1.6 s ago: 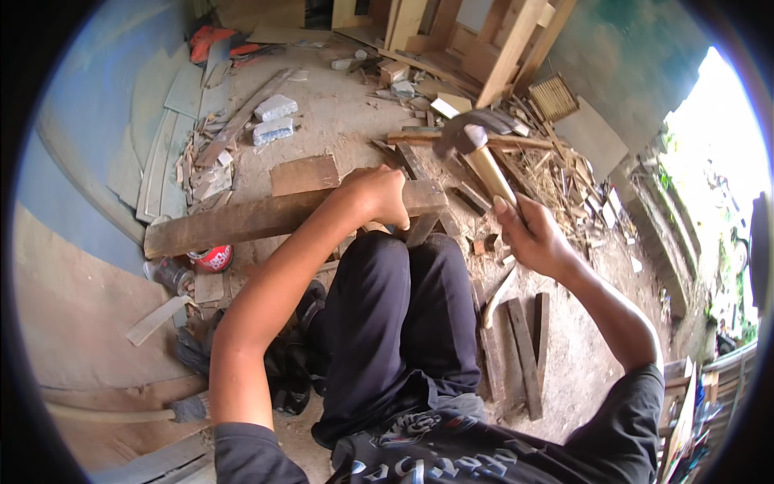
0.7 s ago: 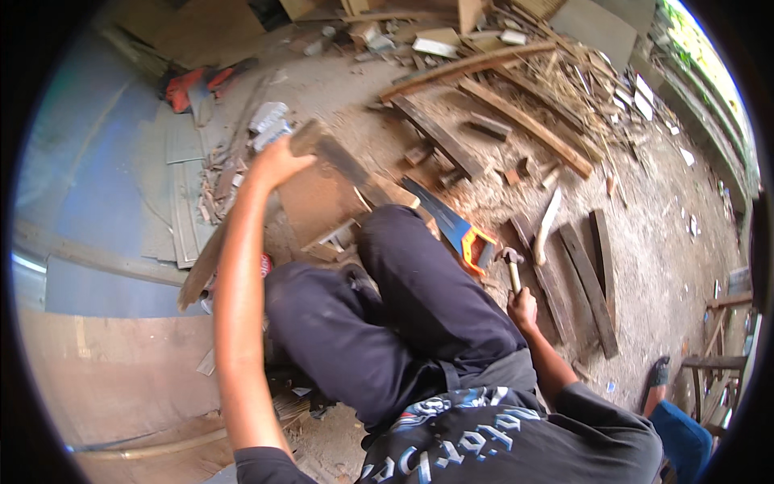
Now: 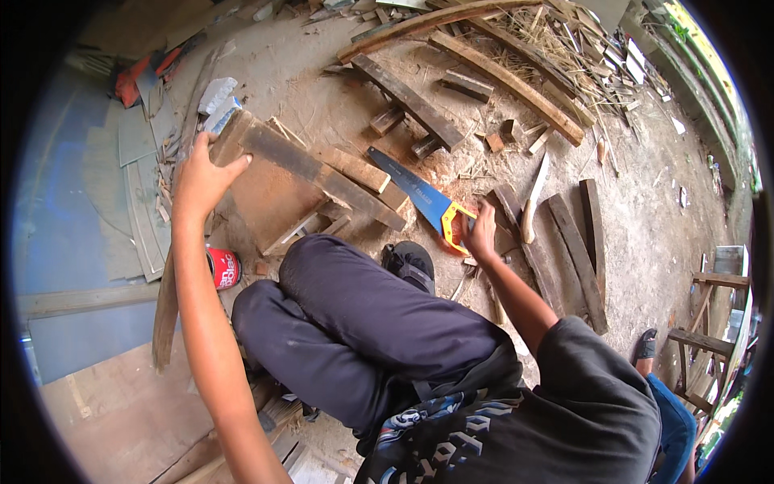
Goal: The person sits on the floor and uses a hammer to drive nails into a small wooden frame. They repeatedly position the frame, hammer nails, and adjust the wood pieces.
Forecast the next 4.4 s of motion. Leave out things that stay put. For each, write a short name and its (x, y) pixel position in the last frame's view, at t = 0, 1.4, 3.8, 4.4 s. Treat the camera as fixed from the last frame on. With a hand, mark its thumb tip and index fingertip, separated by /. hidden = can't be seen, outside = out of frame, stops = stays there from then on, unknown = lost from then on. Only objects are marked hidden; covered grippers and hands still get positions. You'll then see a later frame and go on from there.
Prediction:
L-shaped wooden frame: (184, 212) (198, 147) (264, 297) (323, 292)
short dark wooden beam: (408, 100) hidden (460, 187) (474, 154)
left hand: (246, 159)/(215, 140) (143, 250)/(116, 233) (401, 295)/(329, 227) unknown
right hand: (464, 217)/(479, 200) (345, 106)/(356, 75) (513, 47)/outside (416, 73)/outside

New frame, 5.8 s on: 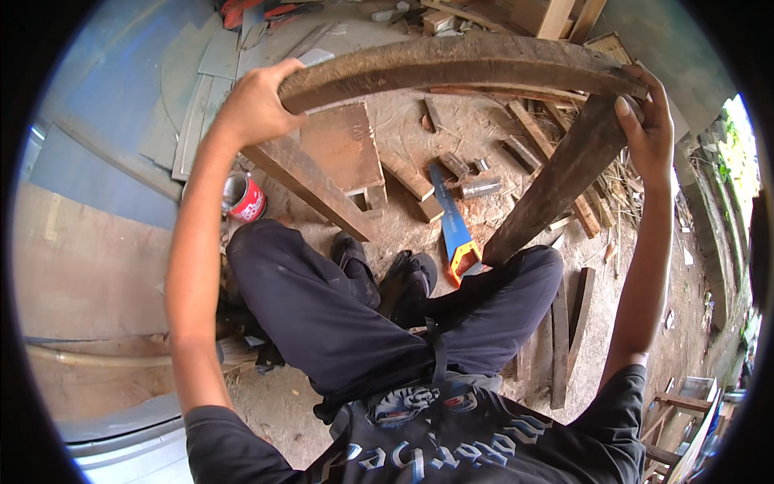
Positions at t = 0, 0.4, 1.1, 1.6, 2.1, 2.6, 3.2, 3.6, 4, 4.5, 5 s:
L-shaped wooden frame: (447, 60) (346, 93) (295, 137) (276, 151) (297, 142) (302, 132) (279, 124) (270, 131) (271, 132) (283, 131) (293, 131)
short dark wooden beam: (559, 179) (463, 175) (407, 177) (411, 189) (427, 168) (418, 158) (413, 168) (404, 176) (410, 174) (415, 181) (417, 160)
left hand: (299, 110)/(305, 74) (217, 158)/(221, 120) (252, 177)/(244, 126) (384, 173)/(371, 124) (372, 181)/(364, 129) (362, 172)/(360, 121) (387, 139)/(367, 97) (377, 138)/(358, 92) (383, 139)/(357, 95) (382, 146)/(364, 103) (387, 157)/(372, 110)
right hand: (614, 98)/(622, 66) (461, 111)/(484, 58) (403, 146)/(419, 92) (399, 172)/(413, 130) (387, 183)/(404, 132) (382, 169)/(402, 125) (412, 141)/(415, 110) (378, 144)/(395, 115) (394, 146)/(410, 119) (387, 156)/(406, 118) (385, 170)/(404, 123)

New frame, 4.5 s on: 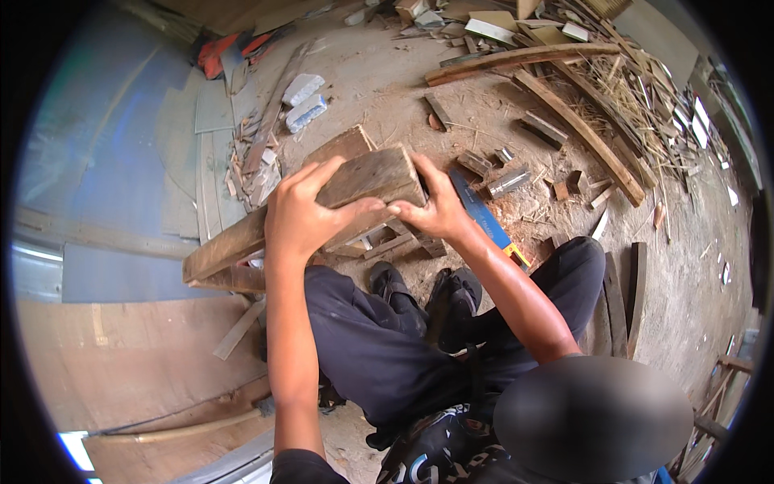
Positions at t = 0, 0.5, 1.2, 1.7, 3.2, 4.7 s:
L-shaped wooden frame: (264, 227) (269, 233) (267, 238) (275, 236) stops
short dark wooden beam: (423, 227) (418, 205) (428, 204) (423, 219) (425, 233) (420, 229)
left hand: (373, 205)/(338, 161) (380, 221)/(349, 169) (393, 222)/(372, 167) stops
right hand: (384, 211)/(395, 154) (384, 231)/(393, 165) (394, 216)/(402, 152) (394, 211)/(401, 162) (403, 231)/(400, 140) (430, 215)/(408, 148)

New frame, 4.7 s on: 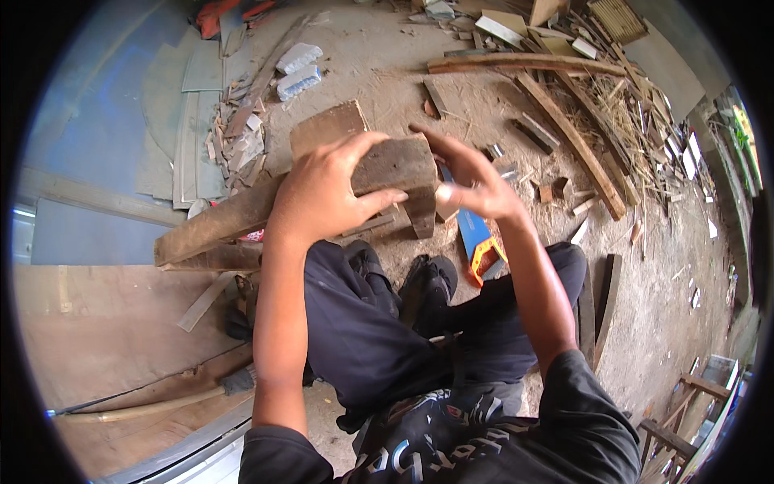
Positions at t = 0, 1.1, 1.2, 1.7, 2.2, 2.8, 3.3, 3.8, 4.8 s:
L-shaped wooden frame: (264, 203) (288, 195) (280, 199) (262, 204) (261, 207) (271, 204) (305, 193) (307, 180) (287, 189)
short dark wooden beam: (421, 211) (436, 189) (436, 187) (422, 209) (418, 211) (416, 216) (436, 199) (388, 199) (394, 205)
left hand: (398, 201)/(385, 140) (388, 209)/(374, 150) (388, 210)/(374, 149) (386, 165)/(382, 128) (387, 143)/(392, 133) (412, 201)/(393, 139) (396, 197)/(382, 139) (369, 197)/(356, 135) (380, 204)/(360, 141)
right hand: (437, 197)/(417, 128) (473, 168)/(430, 140) (457, 165)/(427, 136) (464, 170)/(417, 127) (480, 161)/(443, 137) (455, 153)/(423, 119) (453, 248)/(464, 254) (412, 253)/(432, 217) (408, 245)/(424, 212)

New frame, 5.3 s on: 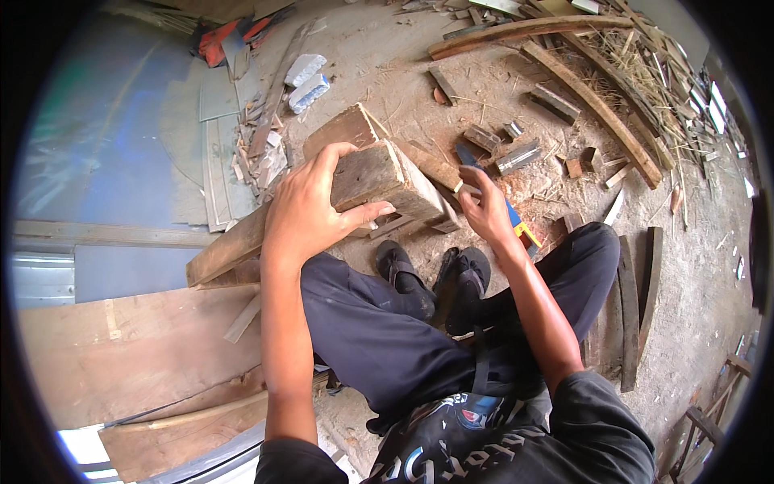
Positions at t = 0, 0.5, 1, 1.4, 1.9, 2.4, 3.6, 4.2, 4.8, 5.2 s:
L-shaped wooden frame: (266, 224) (265, 227) (265, 227) (255, 217) (197, 194) (178, 202) (212, 243) (241, 227) (264, 228) (265, 220)
short dark wooden beam: (420, 194) (410, 200) (416, 205) (402, 183) (370, 175) (347, 180) (340, 202) (385, 187) (398, 198) (396, 197)
left hand: (386, 211)/(347, 150) (397, 215)/(360, 149) (403, 217)/(360, 148) (357, 186)/(354, 131) (223, 176)/(213, 136) (195, 188)/(170, 161) (278, 219)/(260, 176) (336, 202)/(326, 141) (368, 225)/(346, 165) (360, 224)/(339, 163)
right hand: (460, 188)/(462, 169) (418, 146)/(389, 142) (420, 148)/(395, 138) (389, 204)/(414, 137) (364, 211)/(382, 145) (348, 214)/(361, 152) (342, 245)/(348, 163) (370, 215)/(390, 140) (387, 234)/(402, 159) (379, 235)/(394, 158)

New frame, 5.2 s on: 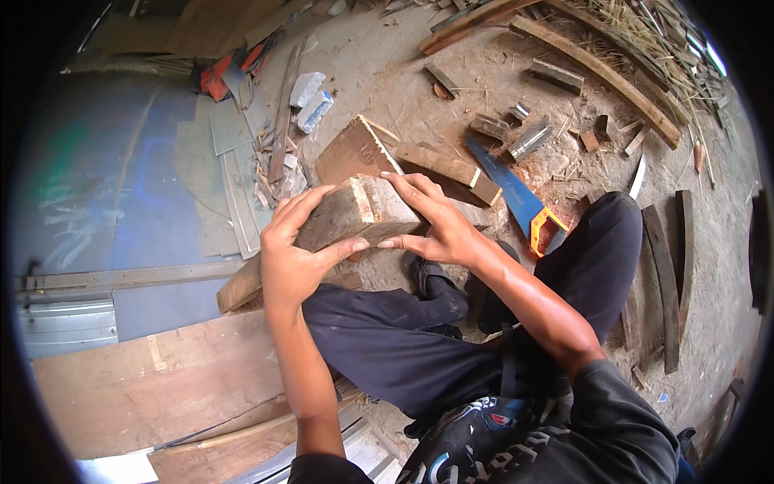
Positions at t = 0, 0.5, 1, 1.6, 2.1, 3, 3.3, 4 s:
L-shaped wooden frame: (272, 254) (264, 258) (275, 262) (273, 265) (276, 272) (283, 271) (280, 267) (277, 272)
left hand: (363, 244)/(332, 188) (364, 232)/(336, 165) (352, 226)/(339, 163) (341, 224)/(341, 169) (348, 227)/(341, 175) (344, 234)/(338, 186) (344, 234)/(337, 184) (369, 239)/(343, 182)
right hand: (388, 249)/(386, 172) (390, 234)/(386, 160) (393, 239)/(391, 164) (395, 239)/(390, 164) (400, 240)/(395, 167) (402, 246)/(397, 173) (403, 243)/(397, 172) (395, 242)/(384, 160)

